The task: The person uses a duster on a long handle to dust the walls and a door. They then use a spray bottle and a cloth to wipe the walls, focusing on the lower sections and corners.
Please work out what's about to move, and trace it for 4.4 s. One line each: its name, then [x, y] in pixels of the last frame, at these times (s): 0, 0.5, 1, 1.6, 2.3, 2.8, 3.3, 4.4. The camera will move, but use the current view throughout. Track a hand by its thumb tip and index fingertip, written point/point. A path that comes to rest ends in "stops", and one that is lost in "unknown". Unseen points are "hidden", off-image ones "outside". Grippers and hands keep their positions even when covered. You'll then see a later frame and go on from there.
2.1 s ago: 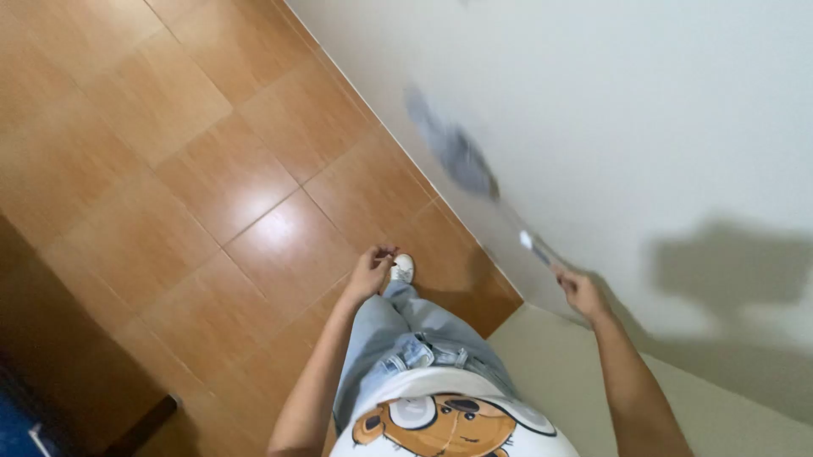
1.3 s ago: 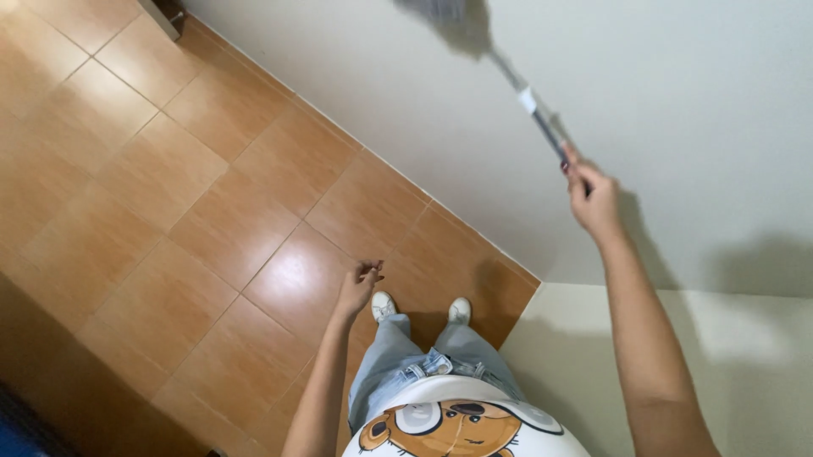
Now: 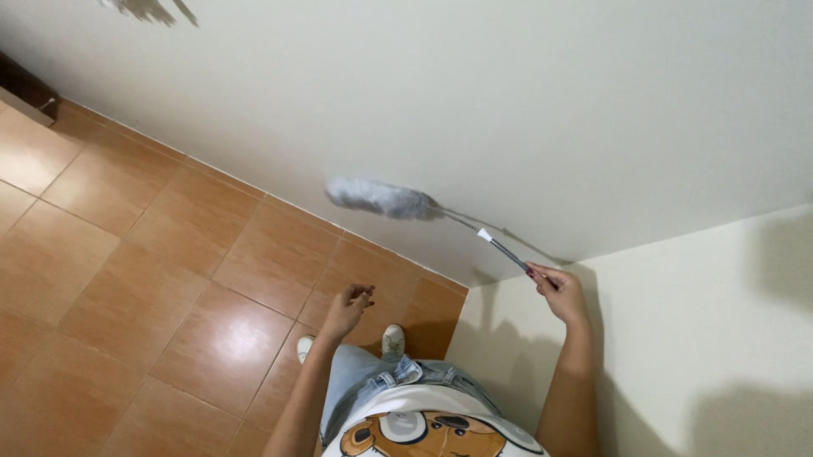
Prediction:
gray fluffy long-handled duster: [422, 207] [478, 75] [400, 249] [213, 48] outside [116, 113] [98, 131] [62, 64]
left hand: [365, 292]/[371, 287] [371, 283]/[376, 278] [354, 317]/[357, 312] [309, 332]/[311, 323] [234, 376]/[238, 365] [227, 330]/[233, 320] [221, 289]/[227, 283] [173, 324]/[178, 317]
right hand: [532, 276]/[528, 265] [557, 236]/[552, 222] [457, 284]/[452, 278] [363, 166]/[356, 152] [209, 149]/[178, 115] [273, 189]/[270, 180] [222, 178]/[215, 174] [215, 115]/[207, 109]

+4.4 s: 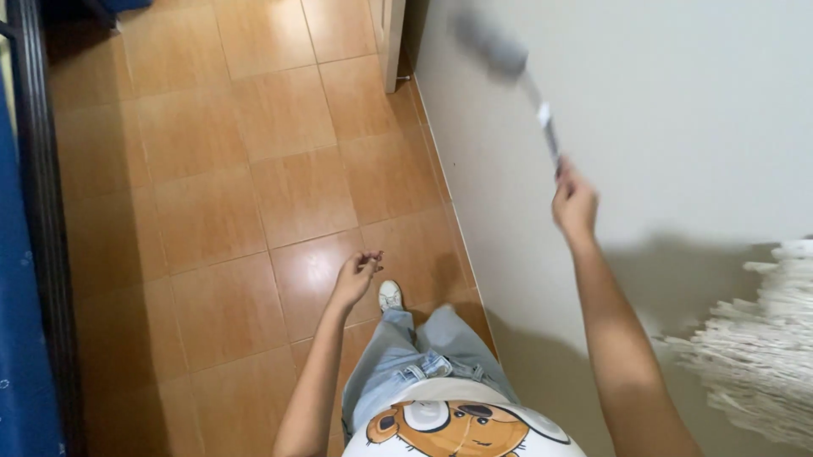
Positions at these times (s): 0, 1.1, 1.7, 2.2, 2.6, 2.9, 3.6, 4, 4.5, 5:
gray fluffy long-handled duster: [511, 61] [454, 121] [456, 251] outside outside [465, 134] outside [477, 101] outside outside
left hand: [374, 259]/[378, 254] [377, 224]/[378, 219] [382, 223]/[385, 222] [401, 197]/[407, 195] [391, 152]/[397, 151] [385, 150]/[393, 152] [460, 53]/[466, 64] [470, 61]/[475, 71] [495, 51]/[498, 61] [507, 46]/[510, 56]
right hand: [565, 174]/[561, 162] [486, 173]/[483, 167] [479, 233]/[475, 241] [580, 54]/[597, 14] [563, 82]/[556, 67] [486, 188]/[487, 175] outside [517, 176]/[513, 171] outside [553, 114]/[558, 98]

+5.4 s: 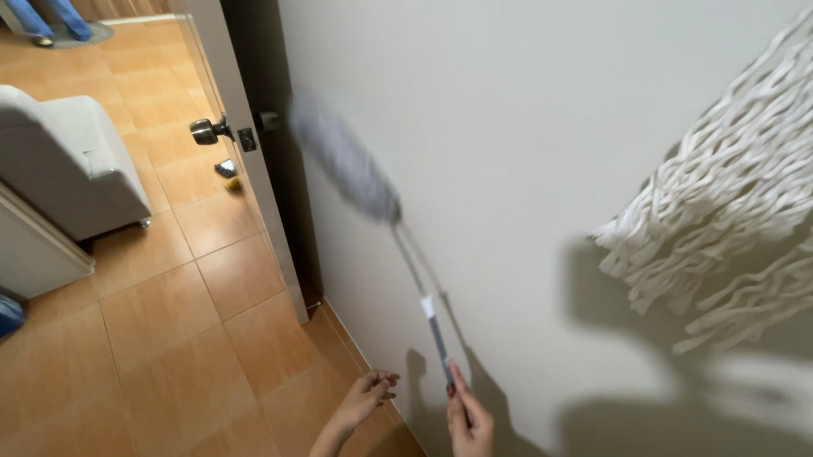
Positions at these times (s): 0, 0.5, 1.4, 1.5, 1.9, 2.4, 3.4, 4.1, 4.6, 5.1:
gray fluffy long-handled duster: [381, 204] [397, 232] [399, 255] [398, 258] [382, 274] [375, 275] [381, 0] [347, 147] outside [355, 139]
beige paneled door: [246, 163] [246, 163] [317, 151] [321, 158] [317, 167] [260, 190] [90, 152] outside stops
left hand: [387, 380]/[396, 377] [378, 374]/[386, 370] [333, 160]/[304, 133] [336, 142]/[295, 113] [339, 151]/[286, 124] [273, 198]/[194, 167] [21, 227]/outside [245, 312]/[232, 312] [322, 369]/[321, 368] [366, 349]/[367, 347]
right hand: [454, 399]/[454, 371] [455, 417]/[459, 390] [445, 402]/[447, 374] [443, 401]/[445, 373] [435, 402]/[434, 377] [434, 394]/[431, 371] [431, 238]/[437, 207] [413, 269]/[410, 243] [380, 177]/[380, 140] [376, 292]/[383, 265]

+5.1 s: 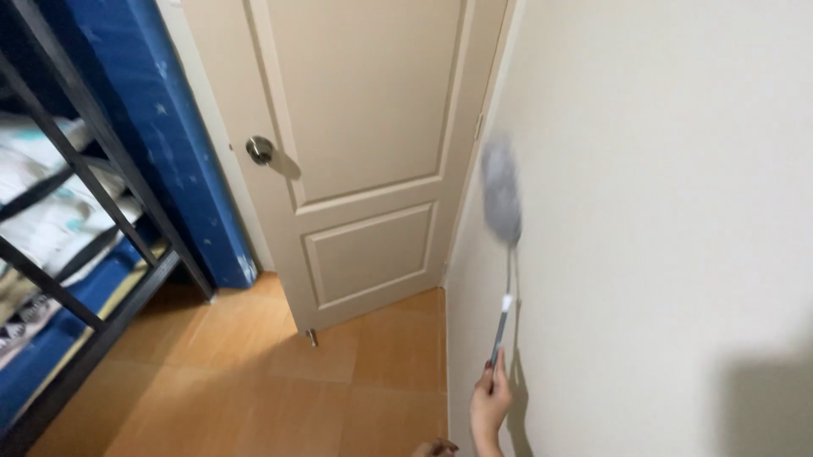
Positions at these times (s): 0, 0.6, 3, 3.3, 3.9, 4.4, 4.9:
gray fluffy long-handled duster: [507, 228] [586, 55] [234, 350] [225, 260] [316, 43] [299, 120] [392, 181]
left hand: [446, 439]/[448, 439] [464, 401]/[476, 405] [251, 322]/[239, 352] [222, 257]/[226, 263] [281, 303]/[289, 304] [270, 358]/[275, 357] [282, 336]/[287, 336]
right hand: [485, 371]/[499, 348] [524, 299]/[545, 268] unknown

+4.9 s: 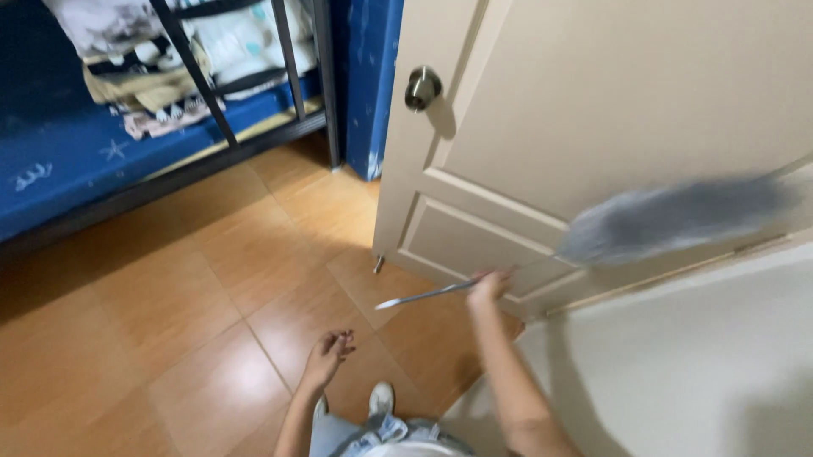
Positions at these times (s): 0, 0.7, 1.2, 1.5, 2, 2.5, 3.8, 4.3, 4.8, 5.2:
gray fluffy long-handled duster: [587, 241] [544, 236] [399, 232] [551, 253] [439, 204] [453, 236] [418, 241] [260, 260] outside outside
left hand: [341, 337]/[346, 334] [311, 333]/[327, 331] [291, 366]/[301, 363] [288, 363]/[296, 358] [303, 362]/[311, 357] [297, 364]/[305, 359] [292, 331]/[299, 326] [271, 354]/[288, 345] [85, 361]/[104, 355] outside
right hand: [510, 263]/[493, 268] [474, 234]/[458, 237] [431, 251]/[424, 248] [550, 256]/[543, 253] [501, 217]/[494, 217] [495, 238]/[493, 241] [465, 245]/[462, 248] [336, 276]/[334, 270] [62, 293]/[79, 252] outside

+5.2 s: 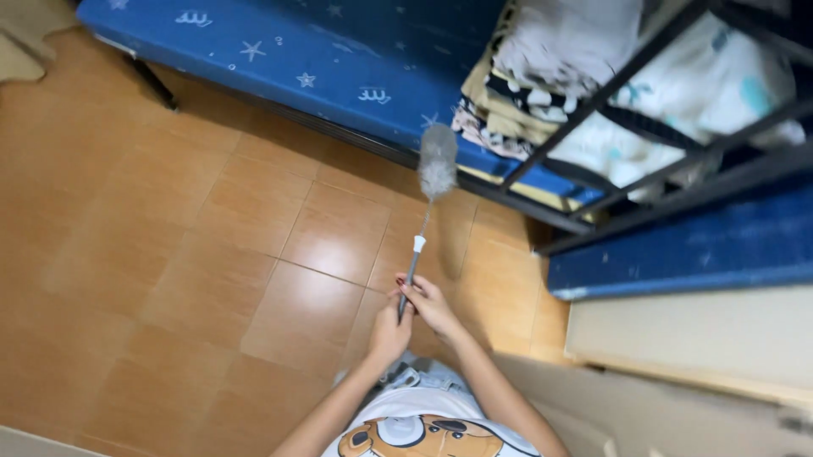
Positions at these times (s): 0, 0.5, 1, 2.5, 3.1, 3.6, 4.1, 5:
gray fluffy long-handled duster: [434, 185] outside outside outside stops
pink spray bottle: hidden hidden hidden outside outside outside [219, 186] [332, 280]
dark cloth with pale trim: hidden hidden hidden outside outside outside outside [221, 189]
left hand: [410, 301]/[410, 296] [309, 101]/[287, 83] [216, 135]/[202, 133] [200, 255]/[195, 249] [145, 342]/[145, 335] [168, 299]/[173, 296] [214, 238]/[201, 236] [213, 199]/[202, 199]
right hand: [405, 286]/[399, 278] [285, 79]/[280, 80] [95, 93]/[97, 100] [125, 123]/[126, 102] [205, 280]/[191, 258] [173, 224]/[173, 216] [222, 179]/[239, 168] [346, 300]/[352, 296]

